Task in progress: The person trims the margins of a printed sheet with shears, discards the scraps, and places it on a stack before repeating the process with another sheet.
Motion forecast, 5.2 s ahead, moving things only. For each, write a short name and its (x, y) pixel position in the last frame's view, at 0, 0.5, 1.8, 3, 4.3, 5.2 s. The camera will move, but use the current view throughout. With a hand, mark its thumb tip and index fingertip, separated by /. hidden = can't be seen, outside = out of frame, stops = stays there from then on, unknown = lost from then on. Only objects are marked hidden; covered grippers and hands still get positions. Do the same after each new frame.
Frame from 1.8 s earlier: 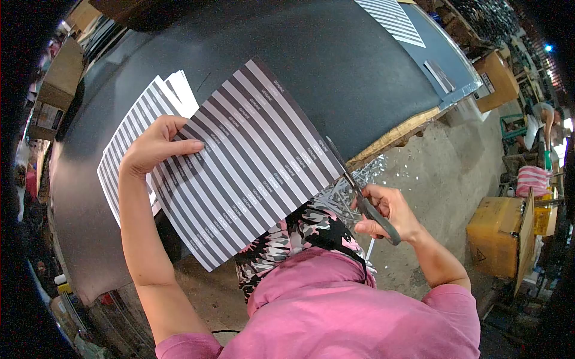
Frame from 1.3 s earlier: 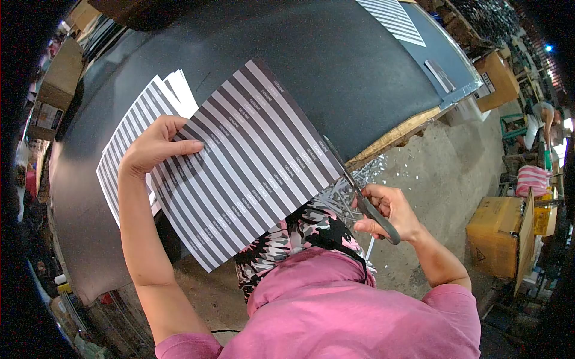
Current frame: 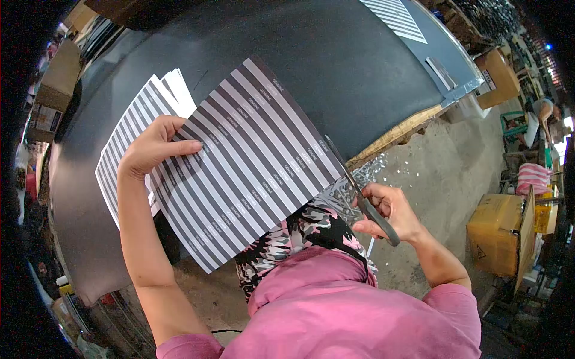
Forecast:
black-handled metal shears: (361, 197) (360, 198) (360, 198) (362, 200) (399, 193) (408, 190)
striped sheet without white margins: (243, 163) (244, 164) (244, 164) (245, 164) (245, 8) (258, 35)
left hand: (199, 149)/(202, 137) (198, 150)/(202, 138) (199, 149)/(201, 139) (199, 150)/(203, 137) (211, 2)/(212, 7) (367, 209)/(382, 145)
right hand: (354, 229)/(360, 208) (353, 230)/(360, 207) (353, 231)/(359, 207) (353, 227)/(360, 205) (384, 207)/(397, 194) (389, 204)/(406, 188)

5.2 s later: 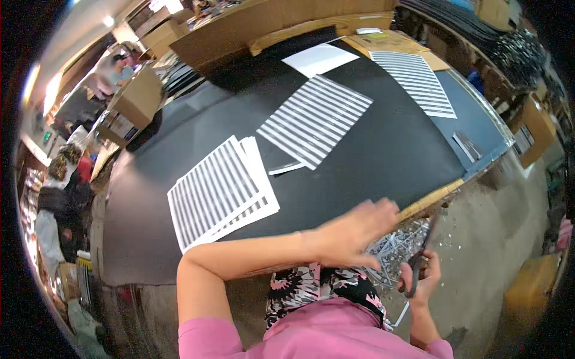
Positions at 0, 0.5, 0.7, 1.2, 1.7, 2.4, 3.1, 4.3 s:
black-handled metal shears: (420, 256) (420, 246) (418, 255) (389, 249) (381, 257) (373, 248) (379, 254) (368, 247)
striped sheet with white margins: (214, 191) (214, 191) (214, 191) (210, 196) (212, 194) (213, 194) (201, 194) (285, 171)
left hand: (375, 265)/(393, 217) (265, 180)/(259, 160) (185, 192)/(172, 194) (183, 213)/(169, 211) (182, 198)/(172, 180) (173, 203)/(166, 184) (167, 208)/(169, 204) (228, 171)/(230, 170)
right hand: (401, 266)/(418, 254) (408, 256)/(422, 247) (405, 258)/(426, 243) (376, 255)/(394, 236) (367, 267)/(388, 245) (364, 264)/(385, 243) (364, 267)/(386, 245) (349, 276)/(368, 252)

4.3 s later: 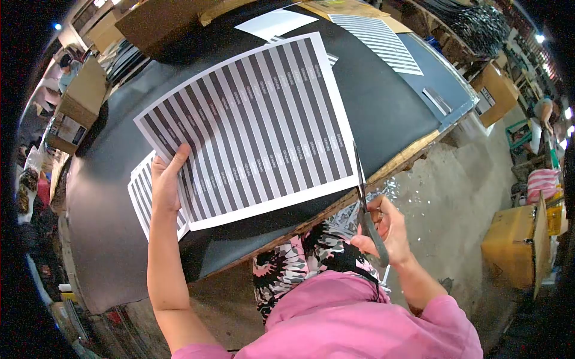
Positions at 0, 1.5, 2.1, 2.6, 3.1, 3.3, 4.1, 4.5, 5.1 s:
black-handled metal shears: (364, 206) (362, 207) (362, 206) (362, 206) (362, 205) (361, 206) (360, 201) (359, 203) (372, 199)
striped sheet with white margins: (254, 135) (254, 134) (254, 134) (251, 133) (250, 134) (249, 135) (248, 132) (249, 133) (279, 149)
left hand: (187, 144)/(189, 144) (181, 144)/(186, 143) (183, 144)/(188, 143) (182, 143)/(187, 143) (182, 144)/(186, 143) (182, 144)/(186, 143) (182, 142)/(186, 141) (181, 142)/(186, 143) (203, 154)/(206, 152)

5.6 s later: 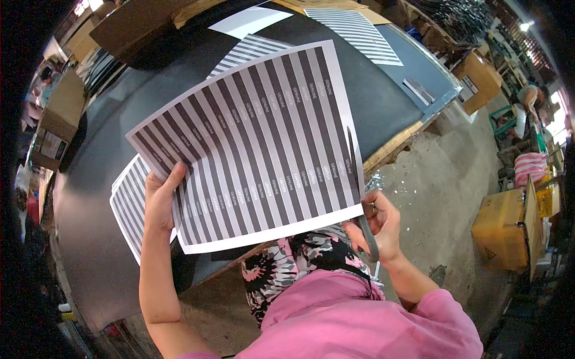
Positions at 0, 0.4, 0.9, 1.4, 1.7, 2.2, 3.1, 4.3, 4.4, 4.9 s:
black-handled metal shears: (358, 193) (357, 193) (356, 189) (356, 190) (359, 181) (364, 178) (364, 178) (361, 172) (359, 166) (364, 163)
striped sheet with white margins: (255, 151) (255, 151) (255, 150) (255, 154) (262, 163) (267, 164) (267, 165) (264, 165) (261, 159) (271, 182)
left hand: (179, 165)/(183, 158) (179, 162)/(183, 161) (179, 164)/(185, 158) (181, 162)/(185, 160) (190, 167)/(192, 165) (195, 170)/(198, 166) (195, 170)/(199, 167) (197, 169)/(198, 165) (194, 167)/(197, 163) (204, 176)/(205, 171)
right hand: (345, 227)/(356, 206) (343, 223)/(355, 206) (342, 221)/(354, 207) (345, 220)/(355, 208) (345, 224)/(357, 203) (348, 219)/(359, 188) (350, 219)/(358, 192) (345, 210)/(356, 181) (346, 212)/(355, 182) (345, 202)/(350, 181)

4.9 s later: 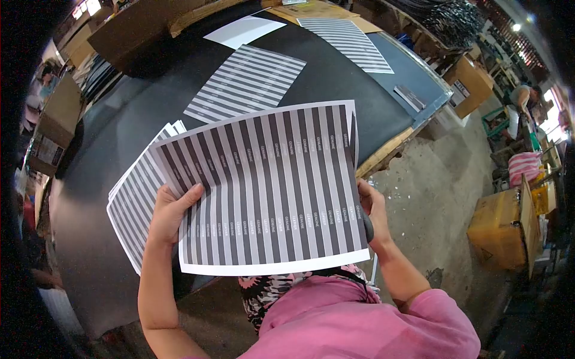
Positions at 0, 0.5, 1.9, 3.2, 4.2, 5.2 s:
black-handled metal shears: (356, 171) (360, 160) (359, 156) (376, 162) (356, 137) (371, 186)
striped sheet with white margins: (266, 190) (269, 190) (271, 191) (279, 171) (248, 171) (246, 121)
white paper margin strip: hidden hidden hidden (378, 129) (395, 135) (390, 218)
left hand: (200, 185)/(202, 180) (202, 188)/(205, 182) (202, 189)/(204, 185) (193, 198)/(195, 188) (220, 198)/(245, 185) (216, 177)/(211, 163)
right hand: (337, 208)/(343, 188) (340, 201)/(350, 179) (343, 203)/(353, 180) (356, 181)/(371, 158) (334, 175)/(358, 133) (351, 214)/(351, 196)

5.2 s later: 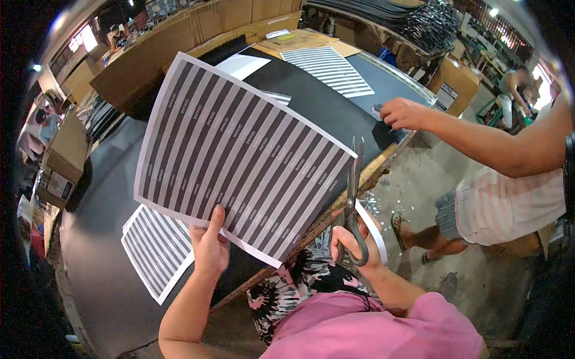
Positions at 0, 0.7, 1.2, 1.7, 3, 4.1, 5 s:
black-handled metal shears: (352, 205) (326, 243) (328, 212) (331, 194) (352, 170) (393, 187) (344, 175)
striped sheet with white margins: (239, 160) (226, 167) (230, 169) (236, 169) (249, 166) (222, 162) (215, 164)
white paper margin strip: (373, 231) (318, 191) (300, 219) hidden hidden hidden hidden
left hand: (217, 209)/(213, 197) (193, 197)/(197, 195) (199, 202)/(204, 198) (212, 211)/(216, 205) (234, 218)/(229, 209) (223, 204)/(227, 213) (214, 203)/(224, 216)
right hand: (336, 231)/(336, 215) (337, 271)/(305, 264) (324, 232)/(309, 221) (316, 211)/(315, 202) (343, 182)/(332, 176) (397, 175)/(399, 161) (341, 186)/(345, 153)

